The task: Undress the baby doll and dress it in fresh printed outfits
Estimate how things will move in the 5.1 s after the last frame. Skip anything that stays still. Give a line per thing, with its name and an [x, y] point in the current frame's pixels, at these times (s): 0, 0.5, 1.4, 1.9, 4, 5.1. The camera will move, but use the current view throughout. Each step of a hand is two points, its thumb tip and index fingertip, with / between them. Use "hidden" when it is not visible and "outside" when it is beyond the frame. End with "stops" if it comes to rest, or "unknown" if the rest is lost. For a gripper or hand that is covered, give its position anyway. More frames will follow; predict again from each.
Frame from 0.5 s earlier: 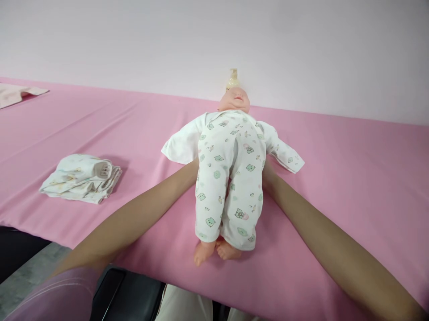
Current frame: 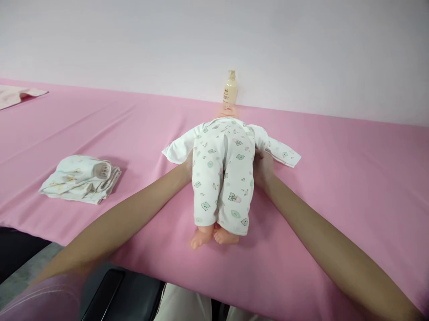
white printed baby pants: [223, 175] [224, 177] [224, 183] stops
left hand: [210, 142]/[225, 146] [210, 146]/[215, 153] [176, 153]/[164, 150] [172, 155]/[159, 163] [161, 131]/[153, 127] [168, 141]/[164, 126]
right hand: [249, 148]/[244, 149] [252, 156]/[253, 153] [265, 170]/[271, 183] [254, 166]/[250, 166] [290, 168]/[291, 180] [173, 150]/[181, 146]

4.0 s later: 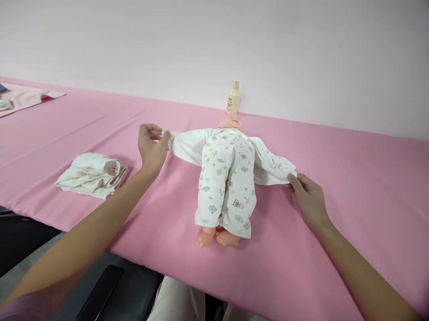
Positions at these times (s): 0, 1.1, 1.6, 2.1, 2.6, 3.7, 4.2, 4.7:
left hand: [169, 134]/[162, 131] [174, 144]/[171, 130] [170, 155]/[170, 152] [201, 122]/[196, 138] [231, 112]/[231, 111] [219, 131]/[219, 123] [237, 127]/[225, 139] [217, 127]/[214, 124]
right hand: [287, 174]/[288, 186] [179, 152]/[186, 149] [182, 161]/[186, 164] [203, 149]/[214, 155] [199, 156]/[209, 164] [271, 150]/[265, 152] [218, 159]/[220, 156] [234, 150]/[233, 151]

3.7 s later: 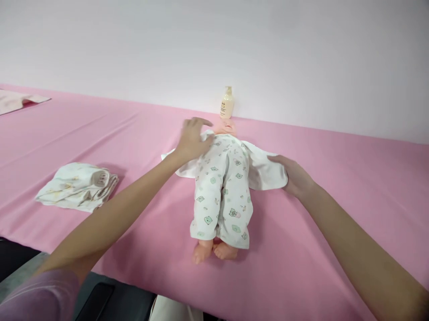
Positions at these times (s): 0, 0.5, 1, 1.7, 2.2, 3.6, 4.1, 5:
left hand: [212, 136]/[213, 128] [231, 132]/[219, 145] [211, 132]/[208, 129] [182, 162]/[174, 156] [176, 164]/[170, 163] [217, 153]/[217, 155] [216, 162]/[221, 157] [228, 152]/[225, 151]
right hand: [265, 156]/[259, 157] [212, 165]/[214, 163] [229, 156]/[227, 157] [200, 136]/[192, 134] [203, 138]/[196, 136] [223, 169]/[233, 171] [236, 166]/[239, 161] [228, 149]/[229, 151]

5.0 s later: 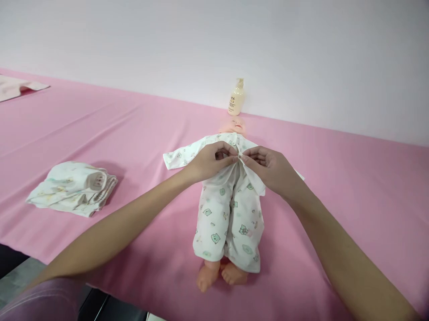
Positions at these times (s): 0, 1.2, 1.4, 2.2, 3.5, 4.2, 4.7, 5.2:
left hand: [239, 158]/[235, 157] [228, 165]/[229, 158] [227, 168]/[227, 162] [227, 167]/[228, 168] [237, 164]/[229, 166] [239, 162]/[226, 165] [235, 159]/[225, 162] [224, 146]/[231, 145]
right hand: [240, 156]/[240, 157] [234, 166]/[234, 162] [240, 164]/[233, 163] [230, 175]/[243, 170] [232, 164]/[232, 163] [234, 163]/[235, 163] [232, 166]/[236, 158] [226, 153]/[242, 154]

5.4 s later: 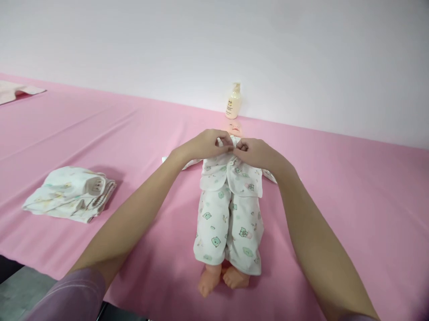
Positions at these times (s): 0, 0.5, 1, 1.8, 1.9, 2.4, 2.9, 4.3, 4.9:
left hand: [230, 150]/[232, 150] [233, 148]/[230, 151] [234, 148]/[225, 150] [234, 148]/[227, 152] [235, 147]/[227, 152] [235, 143]/[232, 150] [241, 145]/[236, 147] [236, 141]/[235, 146] [238, 143]/[230, 145]
right hand: [234, 153]/[241, 157] [229, 155]/[238, 159] [239, 147]/[246, 149] [239, 149]/[238, 148] [237, 147]/[238, 143] [233, 147]/[234, 144] [232, 147]/[231, 144] [230, 147]/[237, 143] [231, 146]/[233, 143]

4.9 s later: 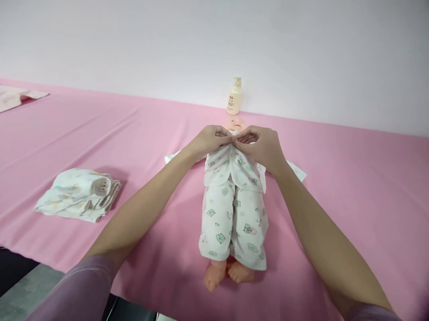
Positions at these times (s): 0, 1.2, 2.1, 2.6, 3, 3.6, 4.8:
left hand: [240, 140]/[232, 142] [242, 138]/[224, 136] [235, 139]/[230, 134] [232, 136]/[232, 135] [238, 134]/[237, 134] [240, 135]/[236, 134] [233, 133]/[235, 135]
right hand: [233, 143]/[235, 140] [231, 143]/[239, 137] [241, 134]/[243, 135] [228, 137]/[244, 137] [236, 133]/[242, 132] [234, 137]/[242, 135] [235, 134]/[239, 132]

